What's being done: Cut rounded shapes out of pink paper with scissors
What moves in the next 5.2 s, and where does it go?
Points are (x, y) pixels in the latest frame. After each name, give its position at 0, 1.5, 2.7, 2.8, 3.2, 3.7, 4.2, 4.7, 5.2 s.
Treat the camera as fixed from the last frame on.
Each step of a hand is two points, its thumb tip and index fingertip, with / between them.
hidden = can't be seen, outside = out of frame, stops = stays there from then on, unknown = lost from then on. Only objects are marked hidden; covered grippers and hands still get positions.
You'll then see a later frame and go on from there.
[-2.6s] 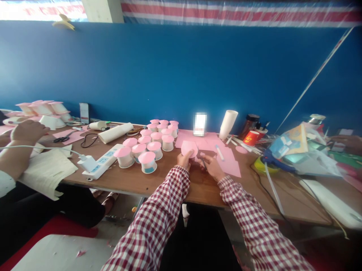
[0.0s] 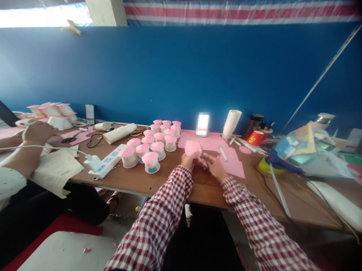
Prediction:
rounded pink paper piece: (193, 148) (196, 140) stops
dark-handled scissors: (205, 161) (205, 150) (204, 150) (204, 150) (205, 151) (204, 149) stops
left hand: (199, 150)/(197, 151) (202, 142)/(199, 144) stops
right hand: (200, 160)/(199, 158) (202, 149)/(200, 149) stops

